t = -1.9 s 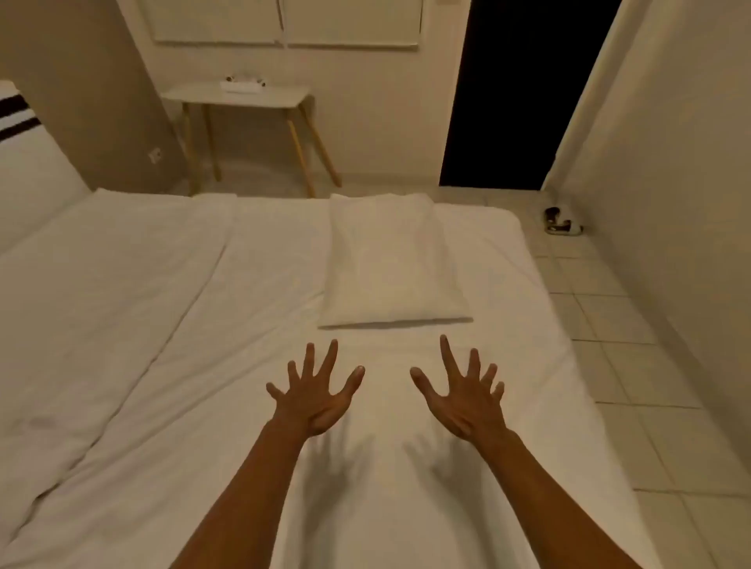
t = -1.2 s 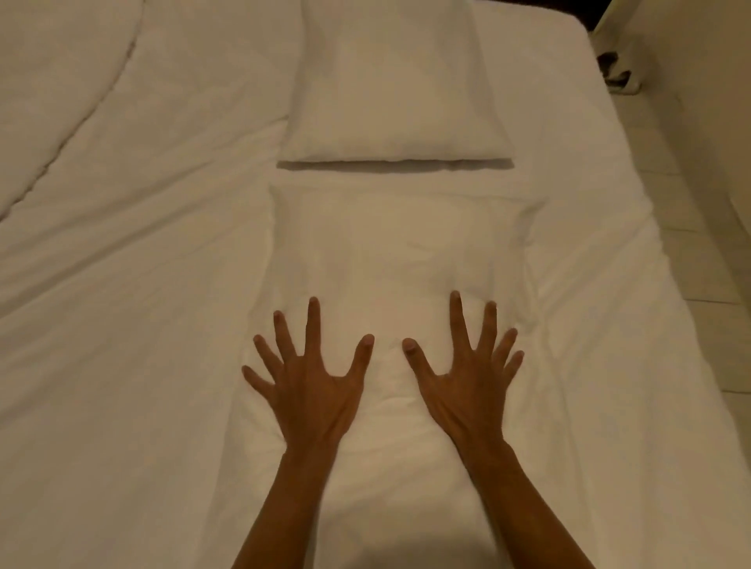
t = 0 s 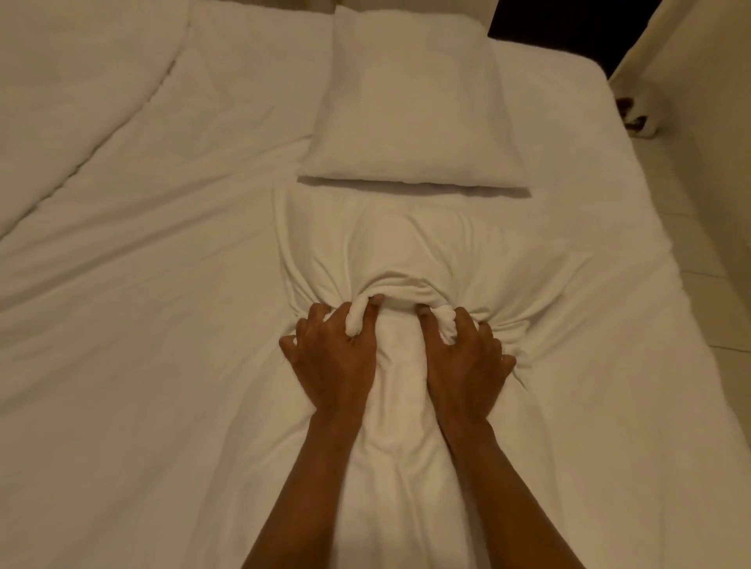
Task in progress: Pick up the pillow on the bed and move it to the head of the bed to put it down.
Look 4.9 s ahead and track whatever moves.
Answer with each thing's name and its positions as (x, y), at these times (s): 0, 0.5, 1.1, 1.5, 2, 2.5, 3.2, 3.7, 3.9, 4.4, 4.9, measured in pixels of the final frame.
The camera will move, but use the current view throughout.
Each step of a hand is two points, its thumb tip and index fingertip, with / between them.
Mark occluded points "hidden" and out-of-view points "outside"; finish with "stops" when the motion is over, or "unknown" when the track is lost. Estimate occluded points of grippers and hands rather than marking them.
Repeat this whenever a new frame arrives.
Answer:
white pillow: (399, 399) hidden hidden hidden hidden hidden hidden hidden hidden outside outside

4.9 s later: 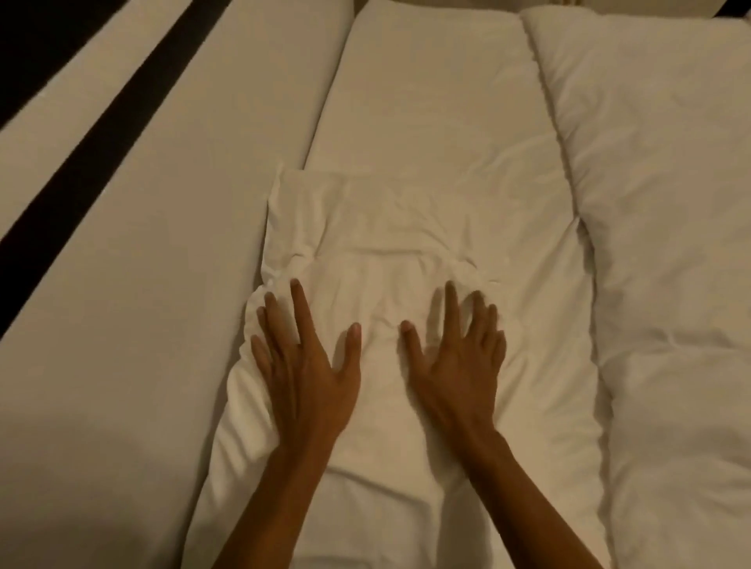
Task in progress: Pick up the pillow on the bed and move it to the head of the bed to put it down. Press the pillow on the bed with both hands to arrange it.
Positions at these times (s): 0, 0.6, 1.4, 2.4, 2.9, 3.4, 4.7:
white pillow: (375, 375) (377, 404) (377, 404) (377, 404) (377, 404) (377, 404) hidden
left hand: (354, 325)/(293, 284) (354, 367)/(332, 317) (285, 474)/(270, 421) (304, 441)/(264, 393) (353, 318)/(336, 276) (367, 274)/(356, 239) unknown
right hand: (411, 324)/(456, 283) (428, 362)/(450, 312) (454, 468)/(502, 414) (455, 498)/(492, 441) (417, 350)/(436, 304) (409, 277)/(420, 242) unknown

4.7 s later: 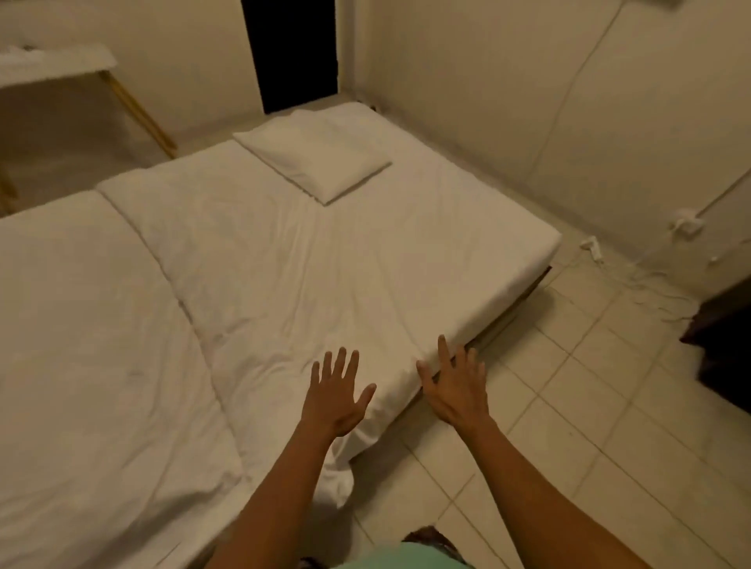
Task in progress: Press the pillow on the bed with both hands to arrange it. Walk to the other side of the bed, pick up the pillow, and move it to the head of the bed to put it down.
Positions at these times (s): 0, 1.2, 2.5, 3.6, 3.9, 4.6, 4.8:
left hand: (376, 380)/(354, 349) (613, 219)/(585, 209) (634, 112)/(604, 115) (493, 66)/(470, 76) (465, 48)/(444, 61) (397, 34)/(382, 39) (381, 31)/(366, 40)
right hand: (420, 361)/(443, 337) (645, 229)/(664, 226) (637, 123)/(630, 123) (498, 64)/(488, 70) (468, 53)/(461, 57) (402, 36)/(396, 35) (385, 32)/(380, 33)

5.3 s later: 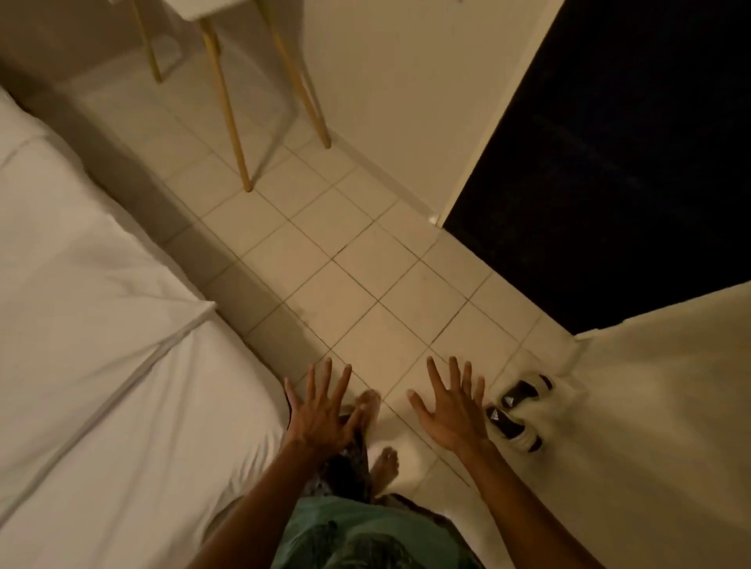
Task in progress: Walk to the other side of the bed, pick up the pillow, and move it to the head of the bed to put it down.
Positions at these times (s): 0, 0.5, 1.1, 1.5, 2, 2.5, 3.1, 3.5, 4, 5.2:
white pillow: (70, 334) (70, 334) (70, 334) (70, 334) (70, 334) (70, 334) (70, 334) (70, 334) (70, 334) (50, 387)
left hand: (365, 402)/(348, 362) (325, 239)/(300, 224) (226, 166)/(195, 186) (185, 178)/(158, 200) (89, 194)/(81, 244) (22, 234)/(21, 276) (35, 345)/(34, 379) (26, 376)/(15, 414) outside outside/(18, 444)
right hand: (412, 389)/(434, 356) (362, 226)/(377, 203) (246, 153)/(239, 138) (179, 148)/(160, 139) (80, 175)/(56, 174) outside (11, 325)/outside outside outside outside

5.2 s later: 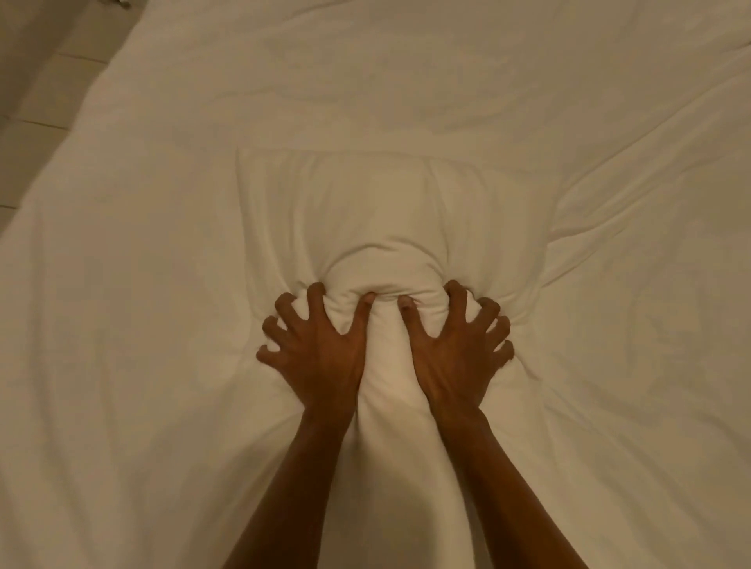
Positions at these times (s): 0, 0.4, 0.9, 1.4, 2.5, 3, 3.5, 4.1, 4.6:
white pillow: (390, 364) (388, 374) (392, 395) (476, 319) hidden hidden hidden hidden hidden
left hand: (365, 298)/(317, 294) (344, 297)/(324, 304) (350, 293)/(326, 297) outside/(233, 7) unknown
right hand: (404, 303)/(448, 288) (417, 303)/(437, 303) (435, 299)/(451, 302) outside/(633, 65) unknown

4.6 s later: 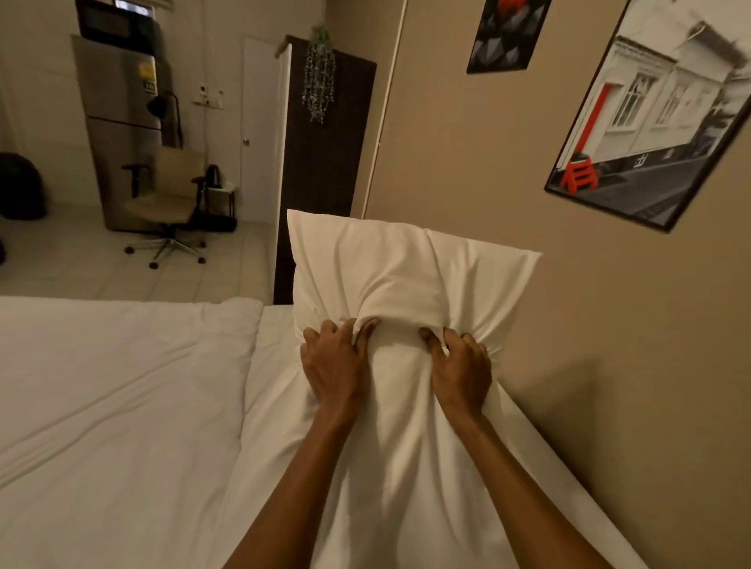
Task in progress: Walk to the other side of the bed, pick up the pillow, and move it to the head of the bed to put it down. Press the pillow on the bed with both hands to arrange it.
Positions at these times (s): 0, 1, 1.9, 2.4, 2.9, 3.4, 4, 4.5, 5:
white pillow: (393, 405) (379, 471) (368, 482) (366, 467) (367, 473) (370, 484) stops
left hand: (367, 321)/(354, 330) (346, 445)/(347, 454) (345, 457)/(331, 466) (338, 430)/(333, 448) (340, 465)/(325, 457) (342, 459)/(332, 445) (343, 452)/(335, 438) (327, 480)/(316, 466) (338, 523)/(323, 509)
right hand: (428, 330)/(441, 345) (384, 438)/(387, 446) (374, 445)/(380, 453) (373, 424)/(377, 434) (377, 445)/(385, 435) (374, 452)/(378, 434) (361, 440)/(363, 423) (383, 448)/(397, 434) (398, 486)/(412, 471)

